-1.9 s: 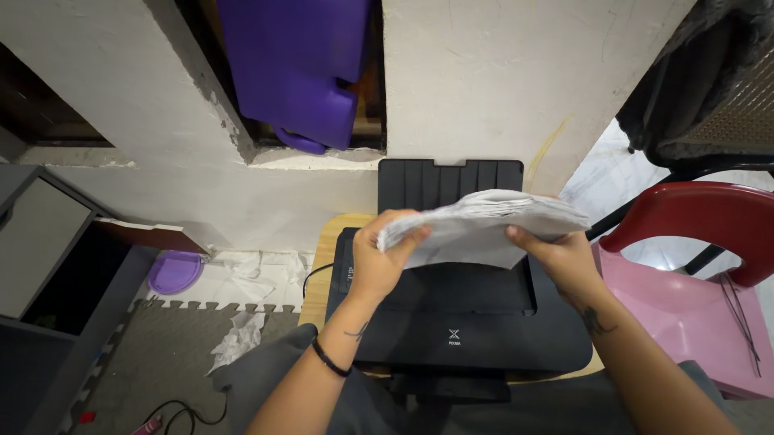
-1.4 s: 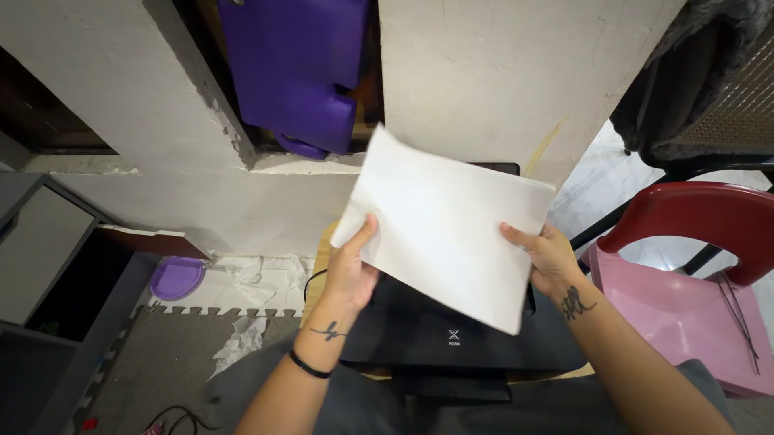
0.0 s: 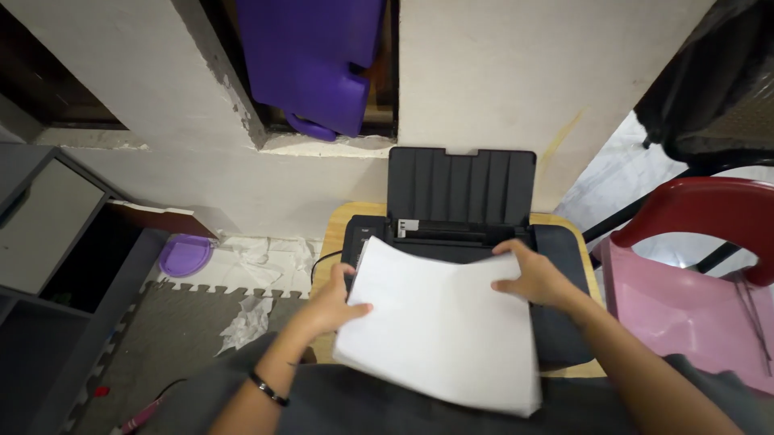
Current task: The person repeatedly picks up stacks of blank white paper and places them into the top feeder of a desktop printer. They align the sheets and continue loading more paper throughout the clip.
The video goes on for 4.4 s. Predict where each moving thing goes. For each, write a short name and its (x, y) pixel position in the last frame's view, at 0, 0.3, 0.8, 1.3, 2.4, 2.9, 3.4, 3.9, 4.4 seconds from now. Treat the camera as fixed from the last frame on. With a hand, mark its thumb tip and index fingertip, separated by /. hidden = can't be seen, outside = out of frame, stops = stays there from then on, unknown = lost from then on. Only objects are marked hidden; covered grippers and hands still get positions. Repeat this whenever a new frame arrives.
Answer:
stack of white paper: (441, 326) (435, 327) (433, 329) (430, 330) (425, 333) (417, 343) (437, 330) stops
white paper sheet: hidden hidden hidden (432, 324) (440, 325) (441, 304) (475, 180) (470, 179) (459, 196)
left hand: (370, 306)/(352, 269) (367, 305)/(348, 283) (379, 289)/(361, 253) (380, 267)/(373, 252) (390, 257)/(376, 257) (385, 250)/(383, 243) (395, 238)/(400, 231) (400, 244)/(403, 235) (403, 250)/(404, 241)
right hand: (494, 284)/(497, 249) (498, 280)/(498, 268) (472, 301)/(473, 263) (470, 302)/(469, 263) (463, 301)/(448, 244) (466, 242)/(471, 238) (532, 184)/(535, 184) (529, 178)/(530, 178) (516, 191)/(517, 191)

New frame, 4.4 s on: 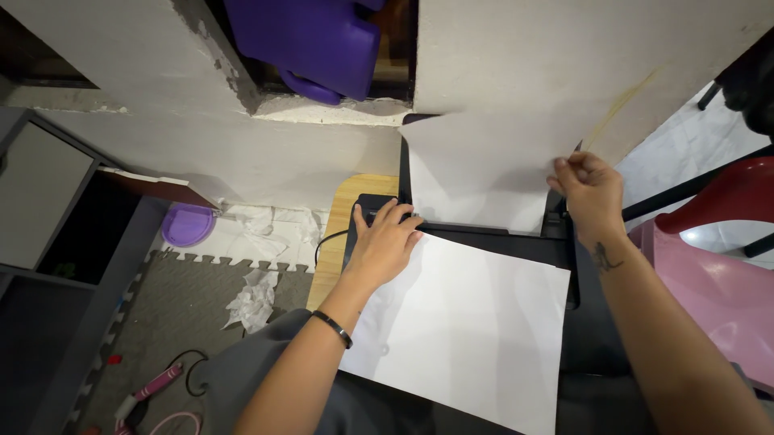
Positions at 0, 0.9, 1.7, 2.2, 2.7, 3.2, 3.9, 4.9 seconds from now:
stack of white paper: (462, 331) (454, 328) (456, 326) (451, 328) stops
white paper sheet: hidden hidden (458, 319) (464, 319) (462, 311) (469, 308) (514, 143) (490, 148)
left hand: (417, 235)/(418, 223) (388, 237)/(384, 213) (390, 253)/(379, 233) (395, 253)/(372, 239) (383, 233)/(384, 226) (393, 228)/(390, 248) (366, 206)/(388, 250) (390, 248)/(390, 245)
right hand: (558, 162)/(559, 160) (542, 185)/(551, 184) (459, 285)/(452, 241) (470, 249)/(477, 246) (474, 251)/(476, 236) (479, 239)/(481, 234) (579, 145)/(587, 148) (543, 170)/(564, 158)

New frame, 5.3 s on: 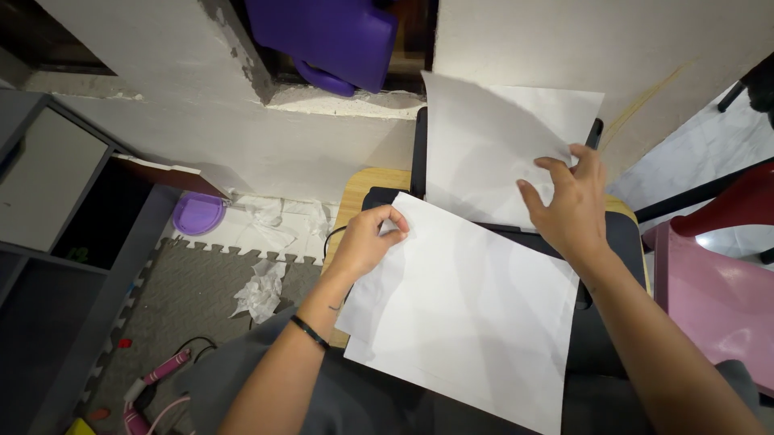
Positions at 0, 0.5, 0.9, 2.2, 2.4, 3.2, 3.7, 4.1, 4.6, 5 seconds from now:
white paper sheet: (503, 155) (508, 151) (505, 147) (435, 133) (435, 133) (435, 133) (435, 133) hidden hidden hidden
white paper sheet: (460, 304) (460, 308) (460, 308) (519, 144) (516, 142) (503, 164) (506, 156) (511, 148) (515, 148) (519, 146)
left hand: (405, 237)/(402, 231) (408, 239)/(408, 232) (410, 239)/(410, 231) (424, 215)/(437, 203) (412, 224)/(438, 199) (423, 211)/(432, 193) (424, 212)/(436, 193) (425, 213)/(436, 197) stops
right hand: (525, 189)/(539, 172) (555, 182)/(551, 170) (554, 182)/(549, 174) (580, 155)/(585, 156) (579, 155)/(582, 159) (565, 169)/(588, 163) (564, 174)/(587, 162) (564, 178)/(592, 164) (555, 192)/(568, 189) (558, 191)/(573, 191)

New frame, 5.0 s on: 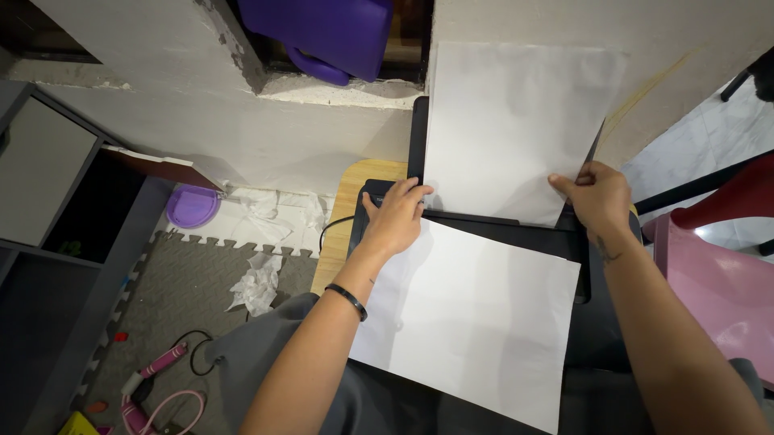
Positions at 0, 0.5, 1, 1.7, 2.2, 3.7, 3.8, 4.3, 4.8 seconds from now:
white paper sheet: hidden hidden hidden (459, 307) (467, 309) (465, 310) (465, 308) (467, 297) (523, 145)
left hand: (418, 207)/(430, 193) (416, 202)/(424, 188) (390, 211)/(390, 199) (399, 246)/(394, 211) (411, 220)/(396, 207) (408, 212)/(400, 210) (410, 211)/(405, 217) (413, 206)/(399, 209) (409, 212)/(412, 202)
right hand: (554, 181)/(570, 181) (552, 182)/(566, 180) (547, 187)/(562, 177) (474, 268)/(470, 224) (473, 249)/(475, 228) (466, 246)/(472, 230) (467, 247)/(472, 230) (477, 230)/(483, 224) (596, 136)/(604, 126)

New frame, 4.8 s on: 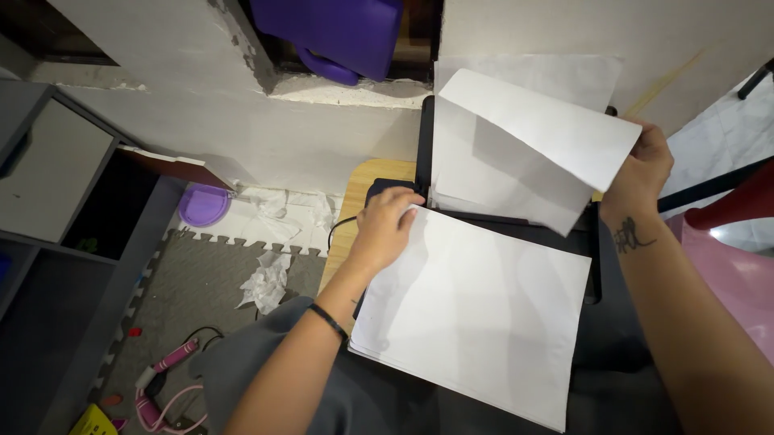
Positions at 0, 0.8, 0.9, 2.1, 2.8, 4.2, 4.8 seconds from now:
white paper sheet: (532, 145) (525, 146) (524, 145) (524, 162) (516, 136) (520, 134) (534, 82)
white paper sheet: hidden hidden hidden hidden hidden (472, 309) (526, 151)
left hand: (415, 212)/(419, 201) (460, 221)/(444, 203) (461, 221)/(446, 200) (443, 212)/(443, 204) (418, 206)/(425, 200) (414, 234)/(413, 208) (412, 182)/(393, 149)
right hand: (607, 137)/(615, 126) (598, 136)/(603, 125) (601, 133)/(602, 125) (592, 146)/(591, 135) (574, 144)/(582, 155) (547, 179)/(573, 134) (586, 145)/(588, 145)

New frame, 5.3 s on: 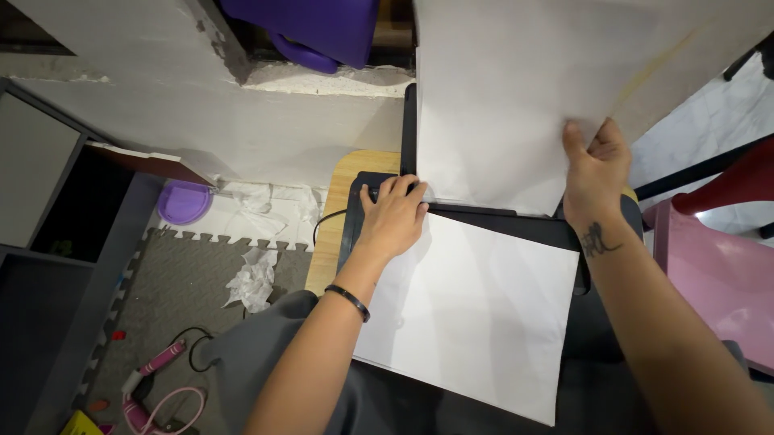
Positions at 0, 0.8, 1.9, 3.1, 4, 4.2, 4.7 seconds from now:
white paper sheet: (510, 106) (504, 132) (494, 156) (480, 148) (506, 121) stops
left hand: (425, 206)/(426, 189) (435, 217)/(430, 202) (462, 225)/(449, 197) (461, 182)/(444, 128) (395, 241)/(396, 203) (393, 245)/(395, 205) (389, 241)/(392, 209)
right hand: (569, 126)/(572, 114) (555, 148)/(561, 138) (572, 134)/(580, 126) (549, 195)/(565, 179) (560, 140)/(587, 118) (544, 152)/(563, 124) (528, 187)/(546, 143)

